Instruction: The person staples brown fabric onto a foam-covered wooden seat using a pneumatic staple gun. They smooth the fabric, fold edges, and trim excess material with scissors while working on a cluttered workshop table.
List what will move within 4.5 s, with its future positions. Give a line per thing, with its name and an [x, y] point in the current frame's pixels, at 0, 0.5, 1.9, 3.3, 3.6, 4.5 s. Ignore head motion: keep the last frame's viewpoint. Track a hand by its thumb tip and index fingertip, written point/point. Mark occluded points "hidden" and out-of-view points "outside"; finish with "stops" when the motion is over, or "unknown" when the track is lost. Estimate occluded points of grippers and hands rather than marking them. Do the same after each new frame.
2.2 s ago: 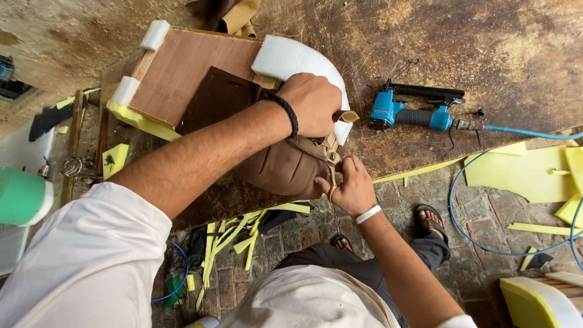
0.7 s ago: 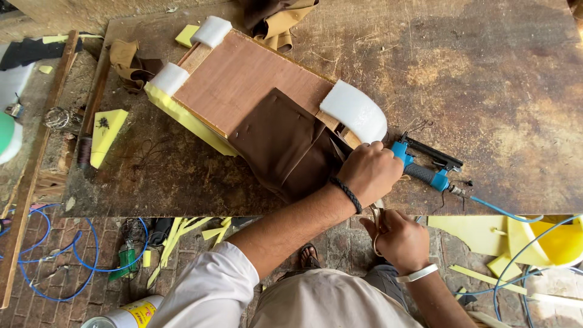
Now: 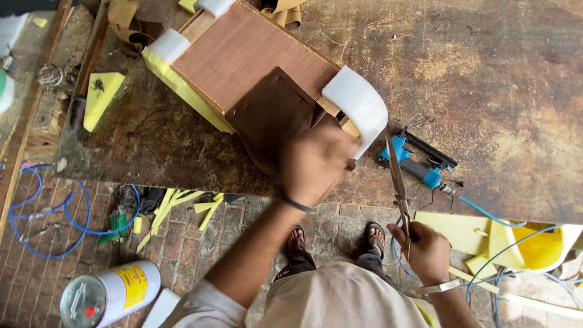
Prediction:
brass-handled scissors: [400, 193] [416, 157] [415, 100] stops
blue pneumatic staple gun: [414, 159] [414, 159] [360, 175] [362, 150] [388, 138] [382, 98]
triangular brown fabric offcut: [349, 162] [203, 76] stops
left hand: [350, 143]/[349, 147] [344, 160]/[323, 119] [317, 154]/[308, 124] [311, 156]/[308, 129] [299, 160]/[298, 137] [346, 133]/[312, 94]
right hand: [391, 226]/[406, 238] [413, 185]/[416, 189] [361, 192]/[362, 187] [363, 172]/[366, 166] [383, 162]/[380, 152] [376, 117]/[376, 97]

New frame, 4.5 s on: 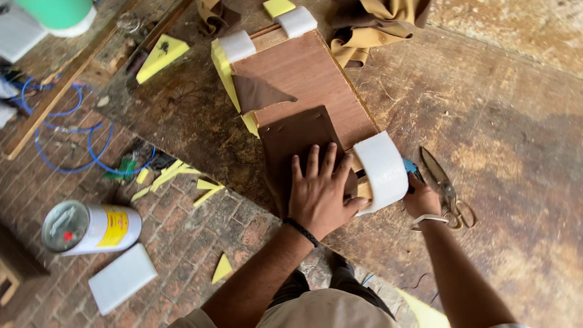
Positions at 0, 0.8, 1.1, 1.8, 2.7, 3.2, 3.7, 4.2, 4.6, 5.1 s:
foam-padded wooden seat: [301, 111] [288, 121] [266, 117] [256, 123] [261, 132] [260, 124] stops
left hand: [362, 202]/[346, 151] [280, 179]/[251, 174] [238, 167]/[209, 135] [197, 170]/[181, 142] [266, 77]/[262, 60] [282, 64]/[279, 66] [280, 58]/[287, 49] [292, 52]/[289, 46] [292, 56]/[289, 48] [294, 53]/[292, 54]
right hand: [399, 188]/[407, 168] [368, 161]/[361, 125] [266, 225]/[275, 193] [291, 107]/[308, 75] [252, 218]/[266, 180] [316, 81]/[312, 83] [288, 62]/[302, 56] [301, 53]/[306, 50] [302, 54]/[307, 53] [303, 59]/[308, 55]

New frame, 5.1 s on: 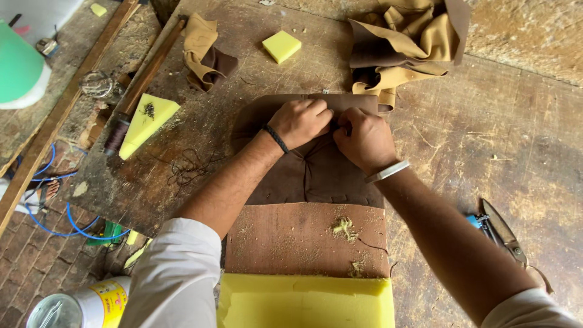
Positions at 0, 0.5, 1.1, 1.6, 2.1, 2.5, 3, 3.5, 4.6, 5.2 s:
foam-padded wooden seat: [306, 232] [306, 232] [306, 232] [306, 232] [306, 232] [306, 232] [306, 232] [315, 216] [307, 194] [319, 194]
brown tufted fabric piece with tan backing: [206, 53] [206, 53] [206, 53] [206, 53] [206, 53] [206, 53] [206, 53] [206, 53] [206, 53] [186, 64]
left hand: [324, 115]/[322, 117] [317, 120]/[321, 118] [276, 124]/[270, 124] [306, 145]/[303, 144] [316, 161]/[312, 161] [300, 113]/[301, 103] [308, 112]/[302, 90] [330, 134]/[316, 98] [237, 107]/[225, 91] [133, 30]/[136, 34]
right hand: [340, 127]/[346, 121] [335, 128]/[340, 119] [294, 115]/[291, 107] [336, 143]/[332, 136] [335, 151]/[331, 142] [316, 96]/[306, 84] [319, 138]/[326, 95] [328, 163]/[333, 114] [308, 173]/[329, 127] [307, 170]/[328, 123]

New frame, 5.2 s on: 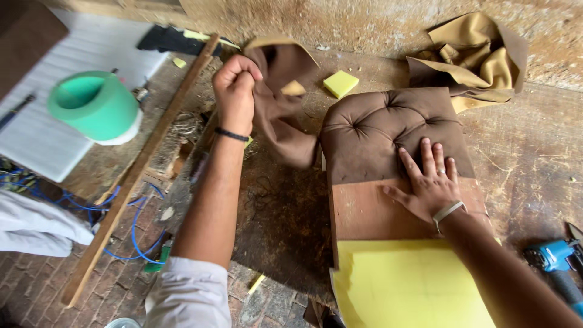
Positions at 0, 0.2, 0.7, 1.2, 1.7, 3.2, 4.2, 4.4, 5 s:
brown tufted fabric piece with tan backing: [281, 98] [304, 192] outside [412, 302] [419, 292] outside [412, 289] [412, 282] [406, 278]
left hand: [251, 74]/[257, 76] [271, 135]/[288, 138] outside [325, 265]/[319, 250] [328, 287]/[326, 290] [330, 311]/[320, 300] [296, 247]/[294, 246] [296, 241]/[290, 234] [314, 250]/[301, 226]
right hand: [385, 188]/[403, 144] [353, 218]/[396, 151] [481, 326]/[476, 316] [491, 253]/[512, 221] outside outside/[550, 319] [559, 316]/[576, 316] [555, 318]/[553, 318] [536, 277]/[526, 272]

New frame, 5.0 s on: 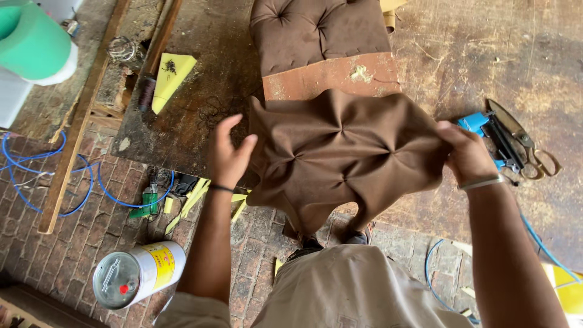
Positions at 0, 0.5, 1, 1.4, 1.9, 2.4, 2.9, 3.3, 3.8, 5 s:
blue pneumatic staple gun: [487, 137] [487, 137] [487, 137] [487, 137] [487, 137] [487, 137] [487, 137] [487, 137] [487, 137] [471, 131]
brown tufted fabric piece with tan backing: [342, 157] [355, 167] [352, 163] [351, 158] [339, 139] [329, 137] [326, 144] [322, 136] [313, 141] [315, 141]
left hand: [252, 137]/[237, 117] [317, 131]/[323, 133] [320, 164]/[324, 135] [311, 95]/[309, 80] [367, 149]/[371, 147] [359, 142]/[322, 117] [382, 154]/[376, 132] [363, 139]/[355, 134] [374, 136]/[366, 133] [368, 138]/[362, 143]
right hand: [440, 130]/[434, 129] [427, 157]/[427, 165] [428, 163]/[425, 148] [428, 146]/[431, 149] [389, 169]/[373, 147] [372, 170]/[361, 161] [393, 144]/[391, 139] [366, 139]/[363, 134] [381, 134]/[379, 136] [433, 140]/[441, 128]

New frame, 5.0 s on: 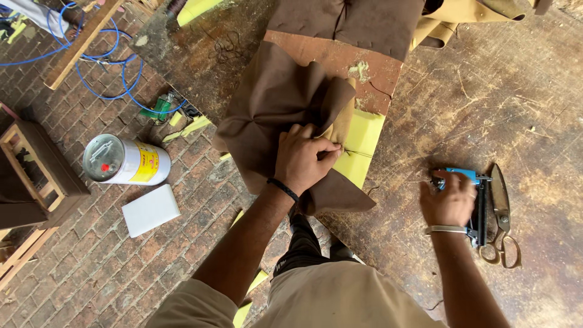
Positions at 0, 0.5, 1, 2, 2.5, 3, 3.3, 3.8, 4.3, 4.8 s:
blue pneumatic staple gun: [463, 196] [467, 195] [431, 156] [380, 143] [410, 145] [395, 152] [387, 152] [439, 191] [435, 193] [396, 160]
left hand: [339, 150]/[331, 151] [338, 146]/[335, 149] [342, 146]/[339, 147] [341, 144]/[347, 137] [335, 143]/[345, 133] [335, 144]/[345, 137] [335, 146]/[347, 138] [332, 147]/[341, 139] [336, 150]/[331, 141] [335, 143]/[334, 141]
right hand: [420, 184]/[436, 178] [439, 199]/[475, 190] [421, 175]/[434, 181] [393, 161]/[403, 152] [411, 167]/[422, 170] [398, 172]/[414, 174] [400, 175]/[410, 167] [427, 199]/[438, 200] [419, 202]/[426, 203] [399, 182]/[412, 176]

